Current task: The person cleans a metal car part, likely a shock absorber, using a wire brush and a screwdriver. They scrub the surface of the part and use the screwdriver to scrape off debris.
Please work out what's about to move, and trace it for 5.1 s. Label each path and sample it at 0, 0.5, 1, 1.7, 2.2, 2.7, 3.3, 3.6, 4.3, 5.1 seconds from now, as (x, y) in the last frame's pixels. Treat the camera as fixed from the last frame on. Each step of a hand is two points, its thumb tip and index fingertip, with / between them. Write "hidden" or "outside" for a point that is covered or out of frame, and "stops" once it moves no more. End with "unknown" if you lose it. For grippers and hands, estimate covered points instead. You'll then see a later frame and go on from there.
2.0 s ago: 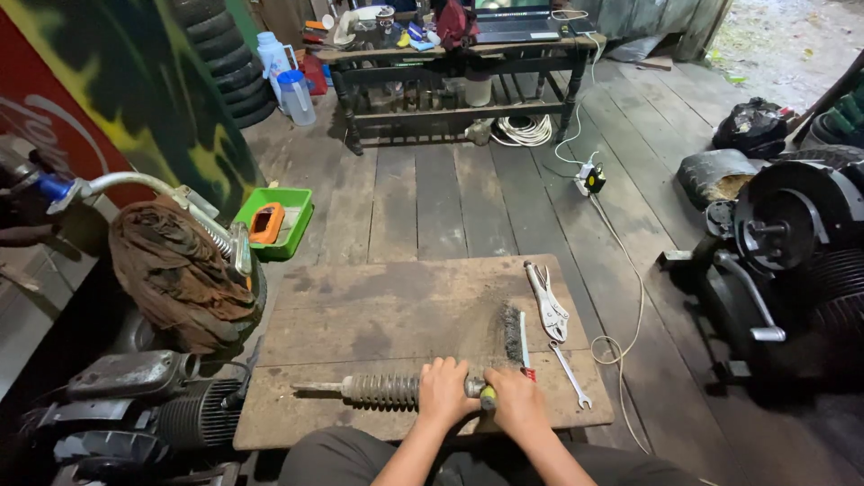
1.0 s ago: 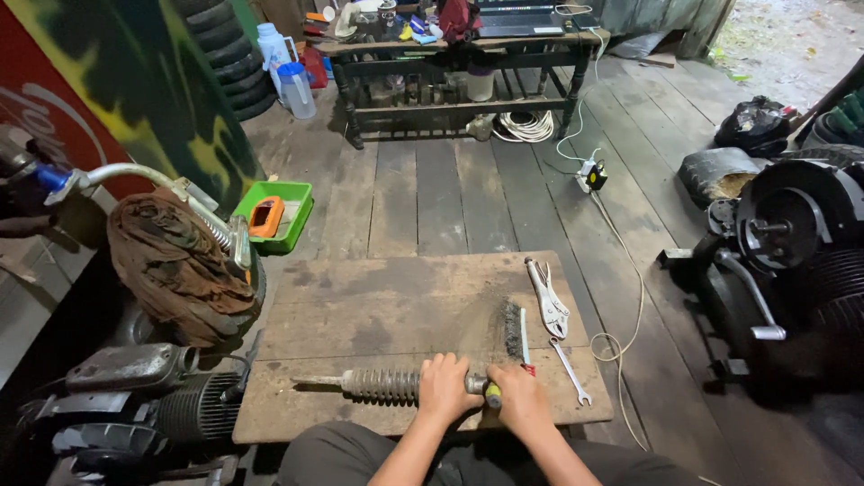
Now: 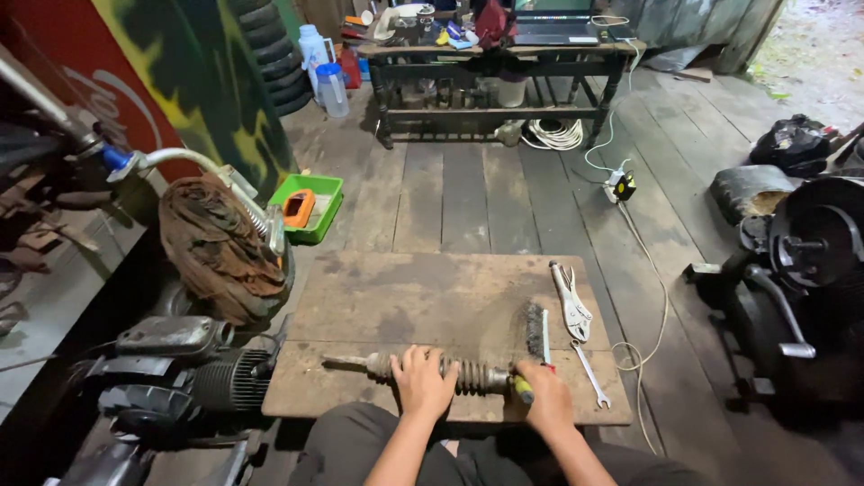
left hand: (457, 363)/(441, 354) (470, 378)/(439, 356) (468, 401)/(440, 358) (472, 389)/(444, 359) (474, 380)/(448, 353) stops
right hand: (517, 399)/(516, 372) (538, 400)/(517, 371) (519, 386)/(517, 375) (517, 387)/(527, 395) (515, 390)/(522, 382) (513, 388)/(513, 370) (515, 385)/(515, 379) (513, 389)/(517, 379) (519, 382)/(522, 385) (518, 381)/(518, 383)

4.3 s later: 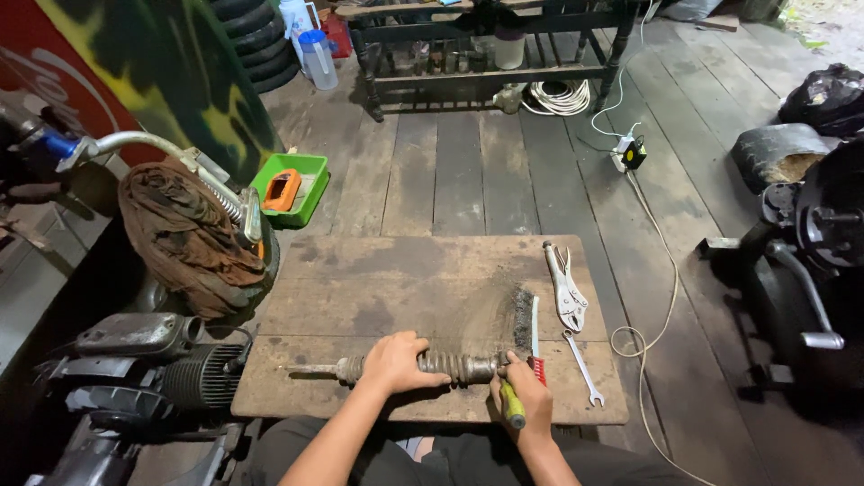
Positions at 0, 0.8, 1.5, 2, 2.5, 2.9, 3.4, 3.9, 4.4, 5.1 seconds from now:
right hand: (501, 381)/(503, 384) (499, 379)/(499, 382) (502, 379)/(501, 385) (498, 378)/(500, 381) (500, 378)/(502, 385) (501, 379)/(507, 391) (501, 378)/(505, 354) (498, 380)/(499, 367) (496, 381)/(501, 371) (495, 385)/(498, 375)

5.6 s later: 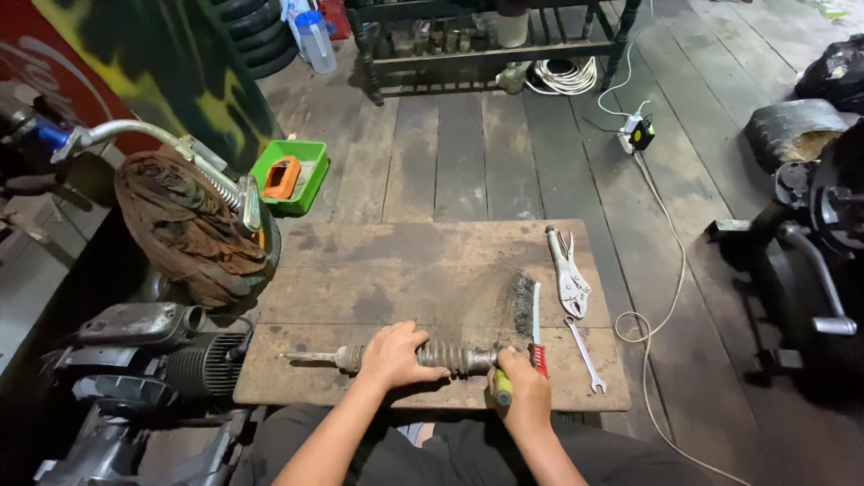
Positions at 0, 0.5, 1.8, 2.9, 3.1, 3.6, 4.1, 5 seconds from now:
right hand: (491, 372)/(498, 371) (493, 372)/(499, 372) (497, 374)/(501, 364) (493, 373)/(497, 370) (496, 374)/(500, 362) (494, 372)/(497, 369) (496, 371)/(504, 353) (497, 374)/(499, 370)

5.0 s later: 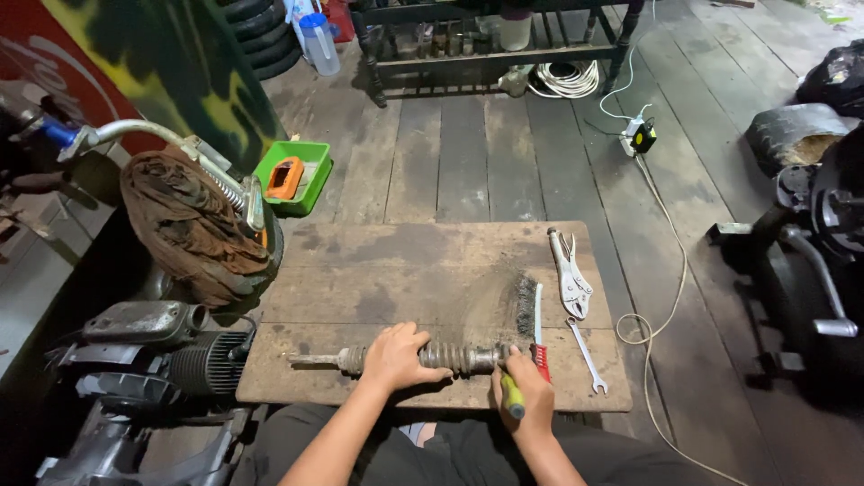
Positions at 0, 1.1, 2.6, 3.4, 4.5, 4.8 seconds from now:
yellow-handled screwdriver: (510, 390) (505, 392) (502, 392) (491, 395) stops

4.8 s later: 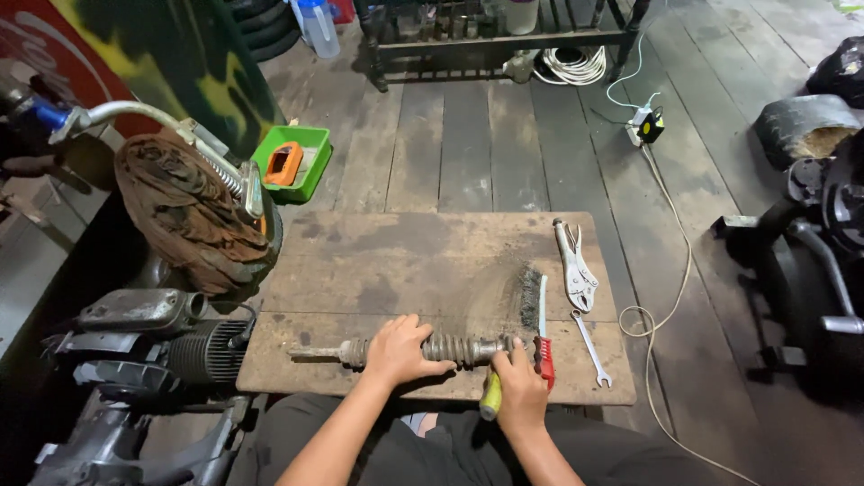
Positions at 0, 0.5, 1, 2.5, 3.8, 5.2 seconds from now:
yellow-handled screwdriver: (493, 390) (517, 373) (498, 384) (518, 364) (497, 328) (525, 351)
left hand: (453, 366)/(428, 332) (452, 367)/(427, 333) (453, 367)/(429, 331) (452, 369)/(422, 343) (462, 374)/(440, 331) (477, 371)/(456, 344)
right hand: (500, 361)/(502, 366) (503, 359)/(514, 373) (498, 372)/(502, 364) (503, 356)/(516, 363) (503, 344)/(510, 330) (506, 354)/(511, 342)

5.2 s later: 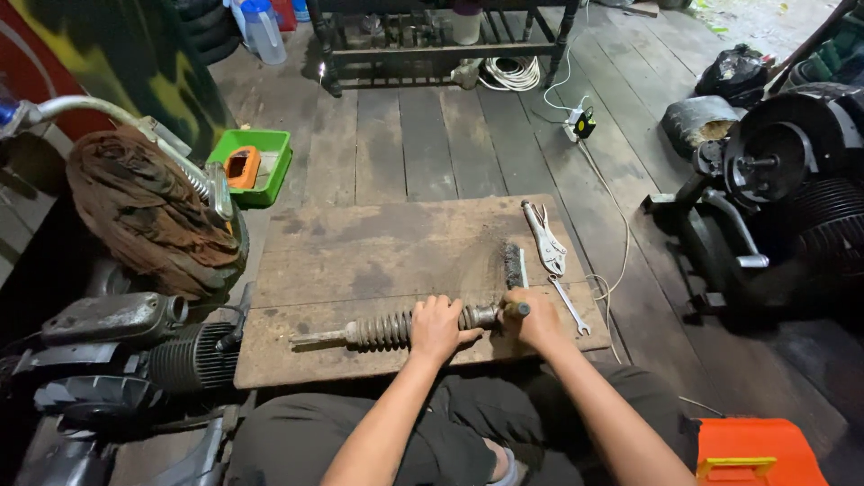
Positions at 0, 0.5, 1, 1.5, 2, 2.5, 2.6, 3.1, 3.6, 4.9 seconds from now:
yellow-handled screwdriver: (516, 311) (517, 317) (511, 325) stops

